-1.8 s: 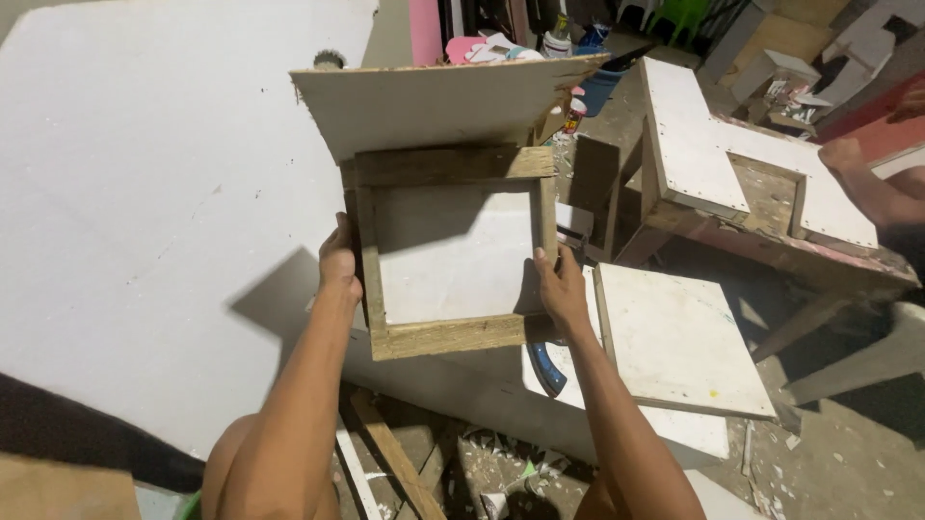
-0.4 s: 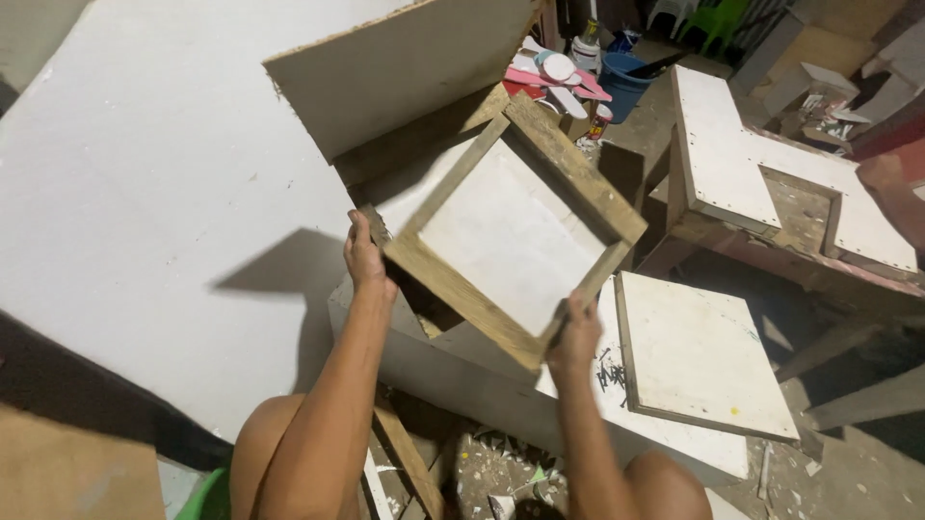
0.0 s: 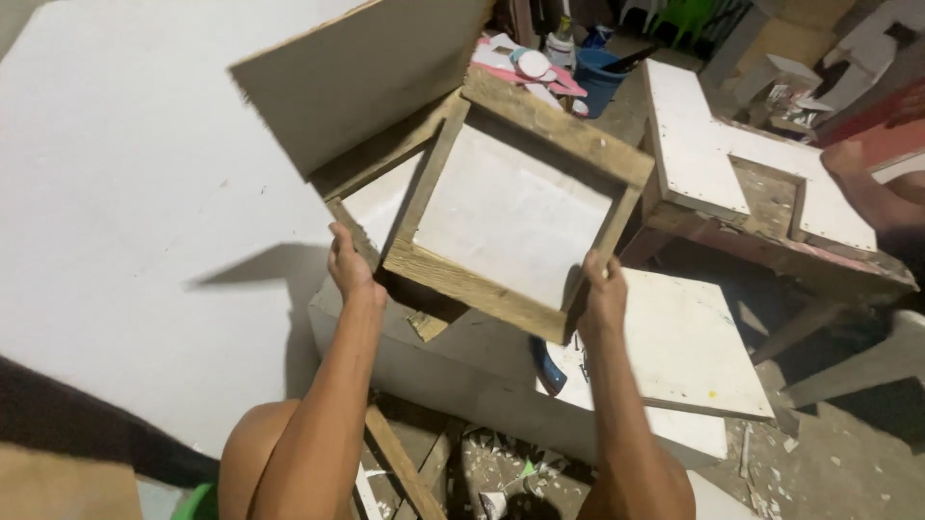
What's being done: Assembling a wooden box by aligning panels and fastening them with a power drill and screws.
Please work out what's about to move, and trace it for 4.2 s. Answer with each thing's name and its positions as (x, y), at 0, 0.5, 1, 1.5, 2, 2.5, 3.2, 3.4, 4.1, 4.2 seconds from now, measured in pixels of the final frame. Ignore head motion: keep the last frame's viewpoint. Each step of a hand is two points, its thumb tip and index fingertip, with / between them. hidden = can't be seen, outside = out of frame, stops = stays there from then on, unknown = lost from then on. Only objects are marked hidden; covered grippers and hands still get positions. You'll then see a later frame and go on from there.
square white panel with wooden frame: (513, 209) (489, 199) (472, 227) (481, 225) (467, 224) (462, 227) (461, 237) (458, 241) (456, 229) (462, 231)
L-shaped white plywood box section: (369, 94) (350, 100) (377, 106) (420, 107) (303, 188) (293, 186) (330, 142) (340, 146) (402, 126) (417, 145)
left hand: (332, 218)/(342, 229) (344, 233)/(355, 230) (355, 245)/(374, 245) (374, 251)/(396, 244) (359, 223)/(341, 223) (362, 247)/(345, 232) (367, 239)/(345, 252) (374, 248)/(353, 263) (382, 198)/(350, 192) (393, 188)/(368, 181)
right hand: (589, 251)/(598, 248) (444, 246)/(447, 245) (581, 280)/(593, 283) (518, 270)/(561, 269) (486, 297)/(543, 299) (485, 307)/(537, 301) (568, 238)/(614, 222) (559, 232)/(576, 212) (536, 253)/(558, 244) (533, 258)/(549, 252)

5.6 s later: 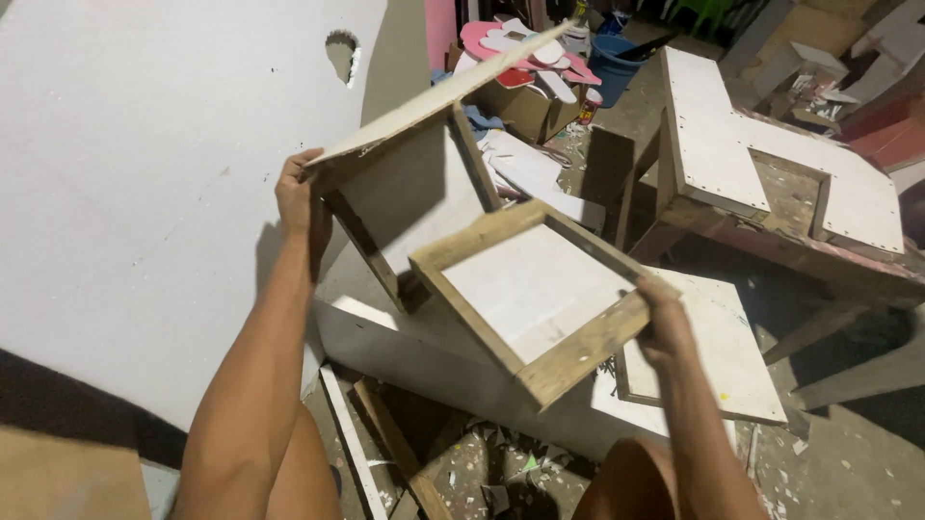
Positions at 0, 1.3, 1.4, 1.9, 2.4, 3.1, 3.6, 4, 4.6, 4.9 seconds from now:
square white panel with wooden frame: (538, 296) (544, 283) (524, 289) (512, 278) (504, 287) (488, 261) (472, 275) (471, 277) (469, 269) (469, 269)
L-shaped white plywood box section: (419, 137) (486, 175) (488, 174) (484, 158) (472, 171) (484, 142) (474, 140) (474, 153) (485, 150) (486, 153)
left hand: (334, 157)/(324, 154) (378, 138)/(373, 119) (376, 129)/(382, 109) (367, 122)/(382, 98) (371, 125)/(353, 109) (411, 146)/(392, 142) (388, 148)/(367, 136) (372, 166)/(351, 159) (361, 195)/(352, 172) (364, 201)/(351, 178)
right hand: (630, 277)/(633, 276) (643, 183)/(637, 185) (625, 185)/(622, 186) (629, 168)/(606, 171) (583, 175)/(589, 164) (597, 182)/(597, 175) (595, 177)/(567, 176) (579, 199)/(572, 201) (580, 211)/(593, 190) (587, 215)/(590, 199)

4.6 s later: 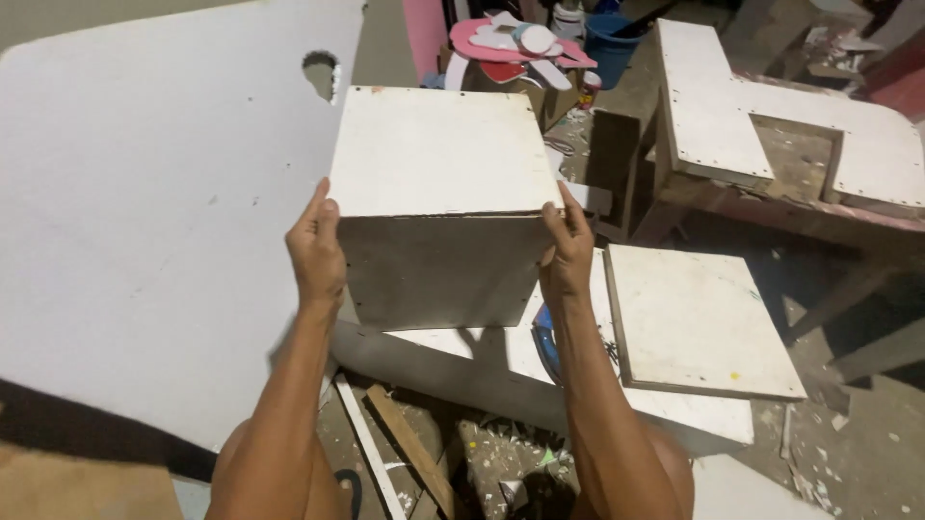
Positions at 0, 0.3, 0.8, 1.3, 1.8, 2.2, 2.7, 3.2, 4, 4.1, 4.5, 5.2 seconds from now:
left hand: (326, 210)/(319, 188) (332, 215)/(320, 194) (322, 217)/(320, 200) (318, 221)/(319, 204) (347, 228)/(325, 208) (341, 222)/(328, 207) (342, 225)/(327, 207) (339, 225)/(324, 206) (333, 231)/(313, 206) (333, 230)/(314, 206) (333, 215)/(324, 211) (335, 213)/(321, 207)
right hand: (538, 202)/(556, 180) (549, 205)/(555, 189) (550, 208)/(563, 184) (570, 219)/(567, 194) (559, 213)/(564, 197) (560, 208)/(564, 196) (558, 220)/(566, 202) (553, 218)/(567, 194) (551, 204)/(558, 196) (544, 207)/(547, 202) (554, 208)/(561, 203) (550, 209)/(559, 194)

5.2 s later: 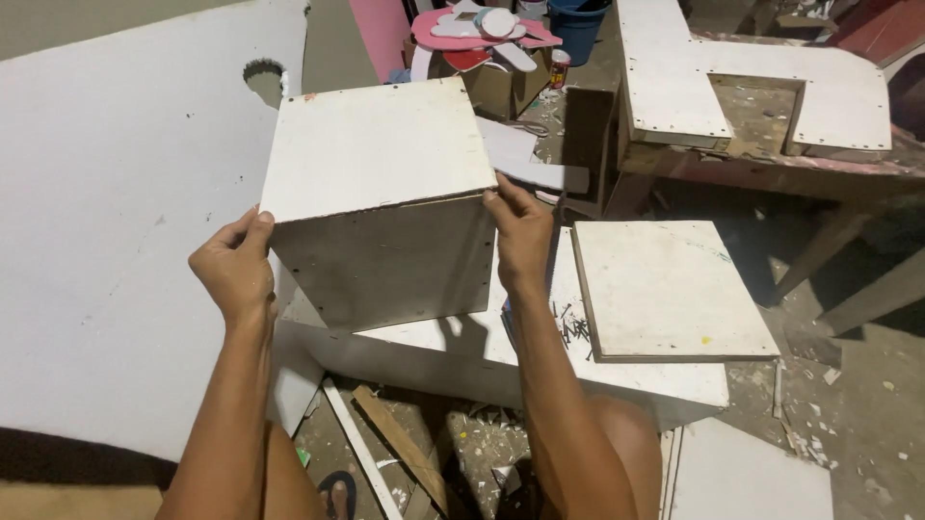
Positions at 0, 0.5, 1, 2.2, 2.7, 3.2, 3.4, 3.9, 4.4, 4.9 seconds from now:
square white panel with wooden frame: (393, 261) (396, 264) (402, 278) (415, 268) (399, 262) (383, 265) (384, 266) (389, 265) (391, 268) (381, 269)
L-shaped white plywood box section: (379, 147) (382, 150) (378, 153) (379, 146) (376, 143) (366, 146) (369, 147) (376, 148) (372, 150) (359, 152)
left hand: (268, 217)/(255, 212) (268, 216)/(264, 202) (481, 204)/(490, 192) (481, 196)/(493, 185) (385, 188)/(380, 185) (263, 211)/(255, 207) (262, 213)/(251, 212) (266, 215)/(254, 213) (266, 221)/(263, 217) (270, 226)/(266, 213)
right hand: (483, 189)/(493, 173) (491, 194)/(495, 182) (495, 195)/(498, 188) (489, 210)/(500, 178) (489, 210)/(497, 174) (491, 202)/(498, 177) (489, 186)/(496, 177) (488, 193)/(499, 177) (500, 189)/(504, 179) (494, 188)/(495, 178)

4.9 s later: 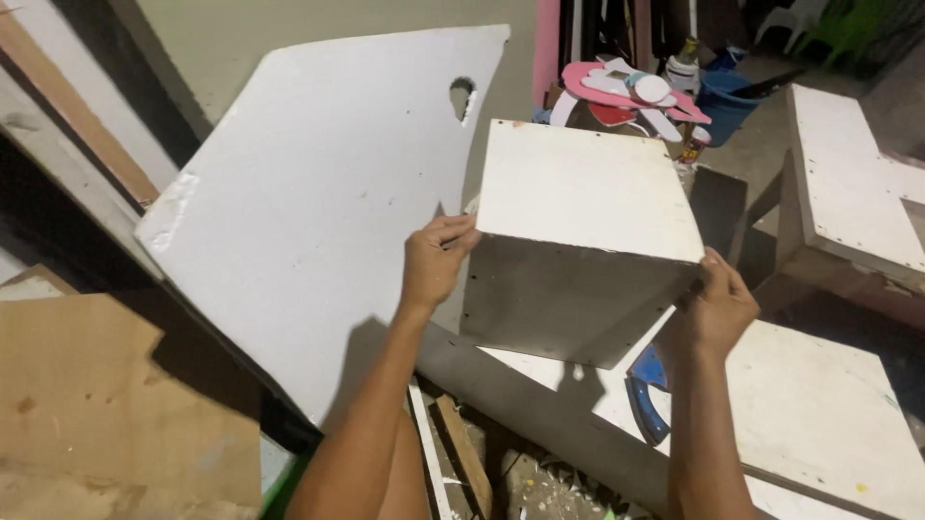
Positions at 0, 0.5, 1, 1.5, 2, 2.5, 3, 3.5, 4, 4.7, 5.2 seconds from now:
square white panel with wooden frame: (564, 300) (566, 297) (565, 299) (564, 300) (565, 302) (564, 302) (571, 302) (570, 304) (564, 315) (609, 309) (638, 308)
L-shaped white plywood box section: (584, 189) (577, 187) (581, 188) (579, 186) (578, 191) (578, 189) (577, 190) (579, 193) (579, 190) (625, 196) (650, 200)
left hand: (481, 232)/(476, 219) (479, 232)/(476, 222) (480, 229)/(478, 223) (444, 224)/(466, 221) (473, 224)/(477, 226) (467, 224)/(475, 221) (477, 240)/(473, 222) (479, 228)/(481, 229) (701, 265)/(705, 251) (711, 263)/(699, 260) (713, 262)/(703, 261)
right hand: (704, 258)/(702, 248) (701, 259)/(700, 249) (702, 257)/(705, 251) (699, 259)/(702, 252) (703, 261)/(702, 253) (701, 260)/(702, 251) (700, 258)/(703, 249) (702, 264)/(703, 255) (692, 263)/(693, 256) (711, 406)/(706, 402) (710, 396)/(705, 393)

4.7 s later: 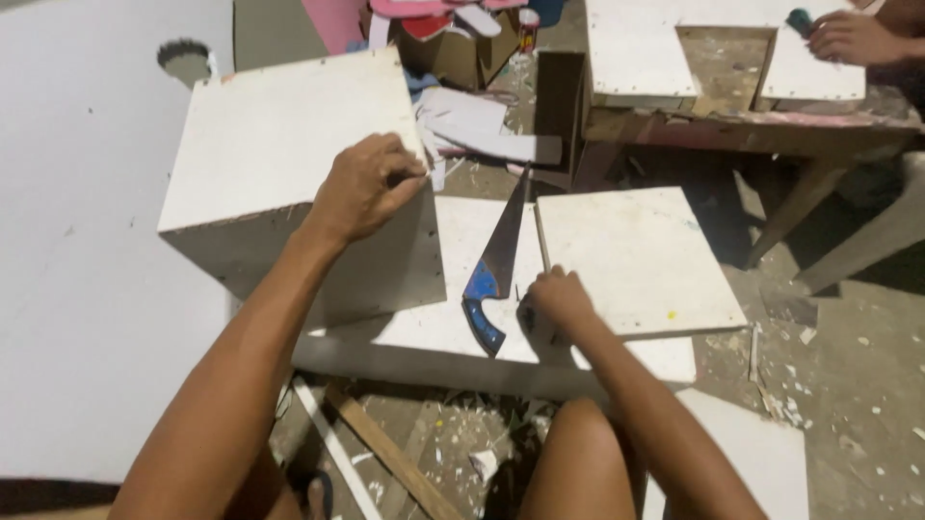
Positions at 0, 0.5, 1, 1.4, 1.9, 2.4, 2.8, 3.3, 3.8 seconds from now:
square white panel with wooden frame: (340, 267) (361, 257) (366, 257) (355, 261) (350, 261) (337, 259) (332, 261) (331, 269) (322, 262)
L-shaped white plywood box section: (293, 140) (311, 136) (314, 129) (299, 130) (293, 130) (285, 131) (278, 131) (282, 143) (275, 141)
small black screw: hidden hidden hidden hidden hidden (441, 146) (410, 148) (406, 161) (404, 157)
left hand: (426, 178)/(417, 179) (425, 177)/(419, 179) (430, 176)/(424, 175) (424, 178)/(424, 176) (422, 179)/(423, 178) (407, 164)/(414, 145) (408, 167)/(408, 147) stops
right hand: (538, 302)/(536, 299) (539, 291)/(535, 290) (538, 317)/(530, 314) (541, 311)/(533, 314) (542, 289)/(536, 287) (458, 153)/(449, 143) (415, 150)/(414, 145) (498, 179)/(503, 180) (545, 289)/(540, 283)

